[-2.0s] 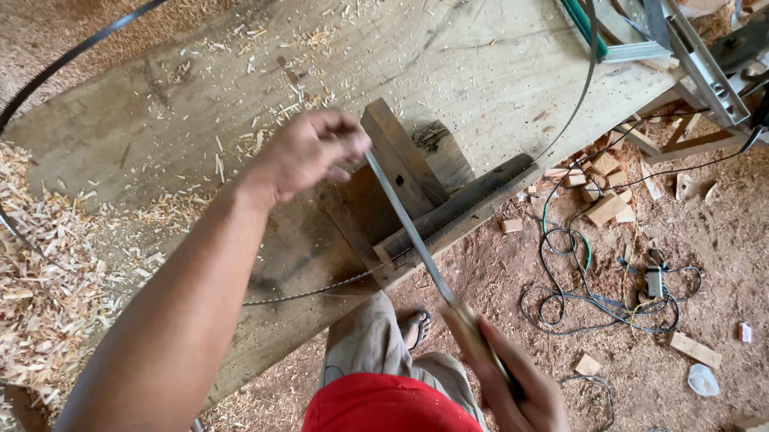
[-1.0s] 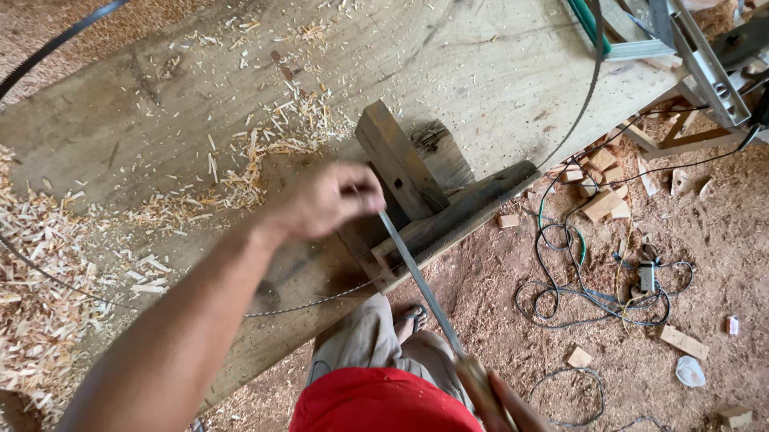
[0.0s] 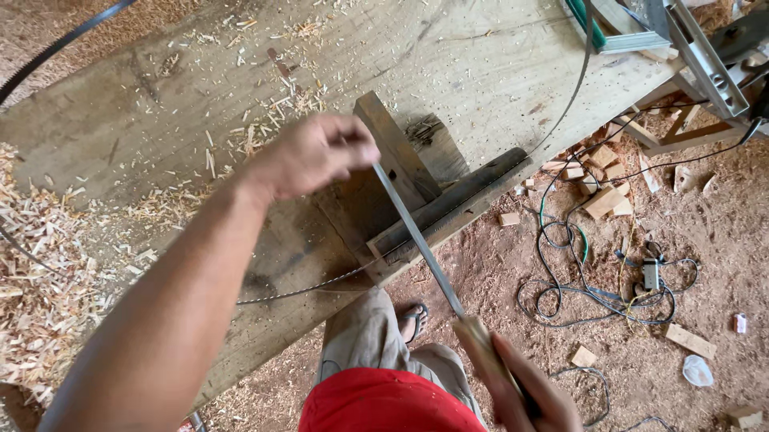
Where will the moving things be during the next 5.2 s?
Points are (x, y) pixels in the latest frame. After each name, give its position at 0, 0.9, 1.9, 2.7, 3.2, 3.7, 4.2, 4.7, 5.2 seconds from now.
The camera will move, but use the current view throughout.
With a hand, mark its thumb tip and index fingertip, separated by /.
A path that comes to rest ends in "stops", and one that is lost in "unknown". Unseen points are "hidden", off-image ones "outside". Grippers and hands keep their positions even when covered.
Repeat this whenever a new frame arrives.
metal file with wooden handle: (440, 278) (462, 332) (419, 233) (471, 320) (439, 251) (418, 236) (454, 294) (480, 315) (466, 268)
left hand: (370, 159)/(369, 163) (396, 217)/(391, 213) (350, 118)/(351, 120) (396, 203)/(394, 204) (366, 135)/(366, 141) (361, 128)/(358, 134) (389, 184)/(384, 189) (409, 201)/(405, 202) (393, 150)/(393, 153)
right hand: (489, 357)/(491, 318) (486, 372)/(493, 337) (479, 328)/(483, 292) (503, 366)/(510, 332) (491, 331)/(497, 296) (476, 333)/(481, 299) (489, 344)/(496, 313) (512, 358)/(516, 321) (513, 341)/(515, 303)

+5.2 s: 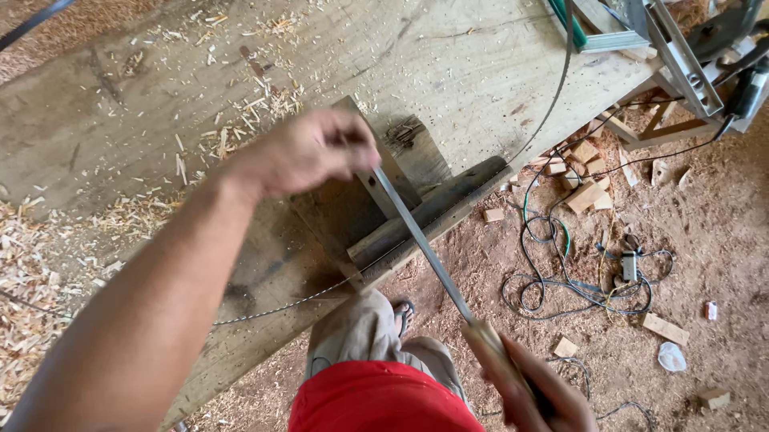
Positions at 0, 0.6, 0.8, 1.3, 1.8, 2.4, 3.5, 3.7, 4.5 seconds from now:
metal file with wooden handle: (447, 283) (434, 268) (468, 334) (450, 281) (405, 228) (417, 243) (472, 316) (423, 240) (443, 245)
left hand: (370, 164)/(371, 165) (364, 150)/(364, 153) (398, 220)/(393, 219) (376, 164)/(377, 166) (342, 120)/(342, 127) (352, 132)/(352, 139) (400, 201)/(395, 201) (362, 133)/(359, 141) (376, 132)/(372, 139)
right hand: (494, 355)/(497, 314) (487, 348)/(490, 309) (496, 372)/(499, 333) (495, 349)/(499, 307) (470, 330)/(473, 294) (475, 337)/(477, 301) (505, 362)/(506, 325) (476, 323)/(478, 290) (501, 338)/(501, 301)

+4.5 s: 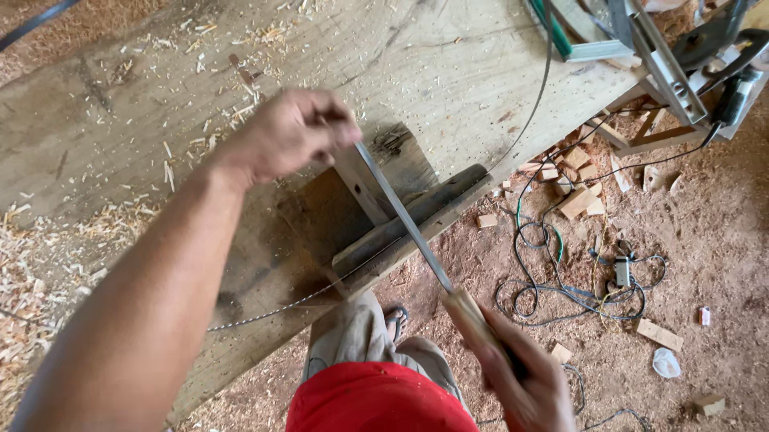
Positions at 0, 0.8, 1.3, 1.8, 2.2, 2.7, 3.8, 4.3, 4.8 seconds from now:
metal file with wooden handle: (428, 254) (463, 306) (402, 206) (453, 306) (468, 303) (405, 217) (459, 295) (475, 310) (442, 233)
left hand: (360, 144)/(358, 150) (384, 187)/(382, 191) (322, 95)/(323, 103) (384, 204)/(379, 204) (390, 190)/(387, 194) (343, 113)/(342, 119) (390, 186)/(389, 188) (402, 194)/(397, 196) (370, 121)/(365, 130)
right hand: (486, 348)/(487, 310) (500, 365)/(504, 325) (469, 308)/(471, 274) (507, 381)/(510, 345) (536, 395)/(533, 365) (472, 319)/(472, 288) (503, 364)/(507, 329) (519, 375)/(516, 341) (503, 331)/(500, 298)

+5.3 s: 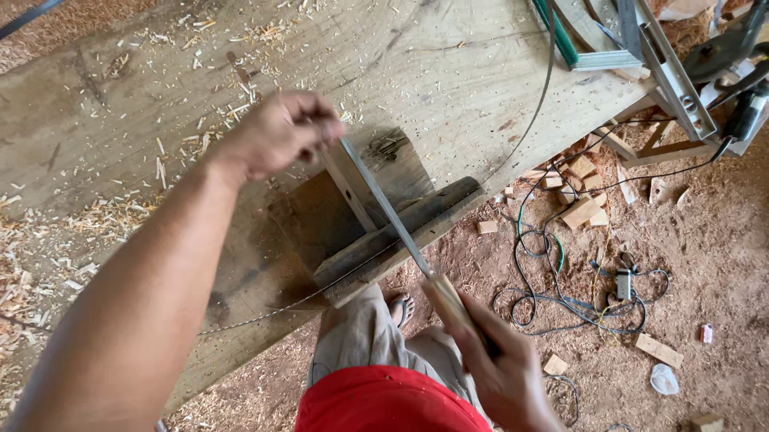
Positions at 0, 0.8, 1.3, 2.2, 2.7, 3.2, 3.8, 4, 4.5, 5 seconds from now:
metal file with wooden handle: (408, 242) (412, 224) (425, 259) (441, 256) (407, 229) (440, 295) (469, 328) (441, 280) (475, 325) (452, 261)
left hand: (347, 131)/(345, 139) (343, 115)/(341, 124) (362, 149)/(359, 156) (365, 136)/(363, 143) (343, 117)/(342, 125) (374, 183)/(373, 188) (406, 216)/(401, 213) (375, 170)/(373, 176) (407, 209)/(401, 209) (378, 143)/(374, 147)
right hand: (464, 331)/(468, 300) (475, 332)/(479, 298) (475, 343)/(480, 309) (502, 350)/(502, 315) (470, 324)/(470, 292) (484, 367)/(485, 335) (518, 403)/(518, 371) (494, 368)/(499, 337) (527, 402)/(527, 367) (507, 352)/(508, 316)

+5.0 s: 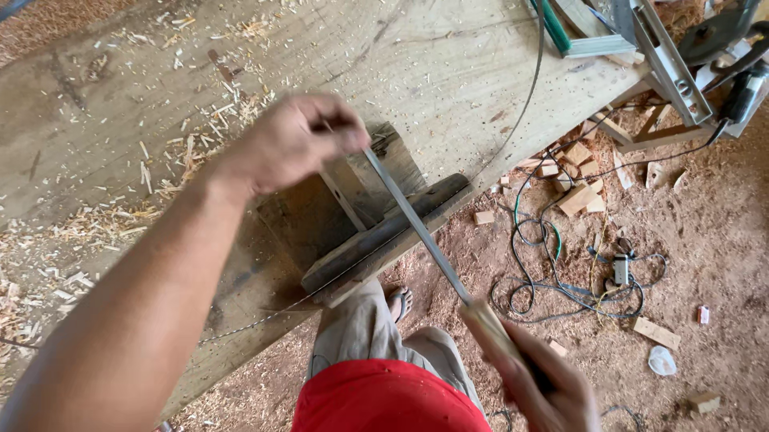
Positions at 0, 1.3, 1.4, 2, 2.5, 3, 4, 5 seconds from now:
metal file with wooden handle: (442, 263) (433, 238) (463, 284) (434, 239) (425, 241) (474, 314) (428, 224) (485, 309)
left hand: (360, 147)/(357, 150) (354, 121)/(351, 127) (385, 167)/(381, 170) (353, 123)/(351, 131) (356, 130)/(352, 136) (401, 200)/(396, 199) (360, 111)/(355, 117) (414, 193)/(406, 194)
right hand: (500, 352)/(501, 314) (495, 333)/(493, 301) (518, 363)/(517, 330) (499, 338)/(500, 303) (480, 330)/(485, 300) (511, 365)/(513, 330) (491, 323)/(492, 288) (525, 359)/(525, 324)

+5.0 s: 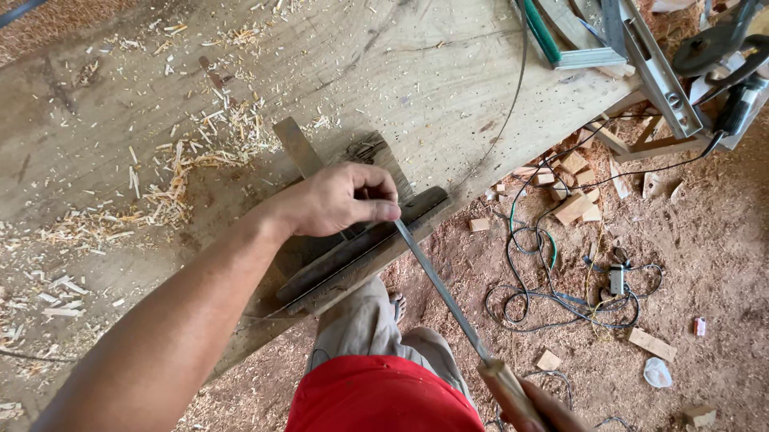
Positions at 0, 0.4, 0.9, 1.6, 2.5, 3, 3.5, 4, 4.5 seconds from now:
metal file with wooden handle: (465, 325) (431, 256) (397, 226) (410, 220) (475, 304) (431, 233) (411, 220) (462, 288) (475, 303)
left hand: (394, 209)/(388, 209) (353, 142)/(349, 145) (337, 117)/(333, 122) (335, 102)/(334, 108) (398, 185)/(392, 188) (359, 116)/(355, 125) (348, 113)/(343, 125) (393, 178)/(390, 181) (404, 182)/(398, 186)
right hand: (506, 376)/(508, 340) (490, 340)/(491, 306) (457, 317)/(457, 286) (469, 314)/(470, 280) (517, 364)/(514, 329) (493, 323)/(490, 293) (470, 314)/(471, 285) (502, 351)/(504, 317) (524, 372)/(524, 337)

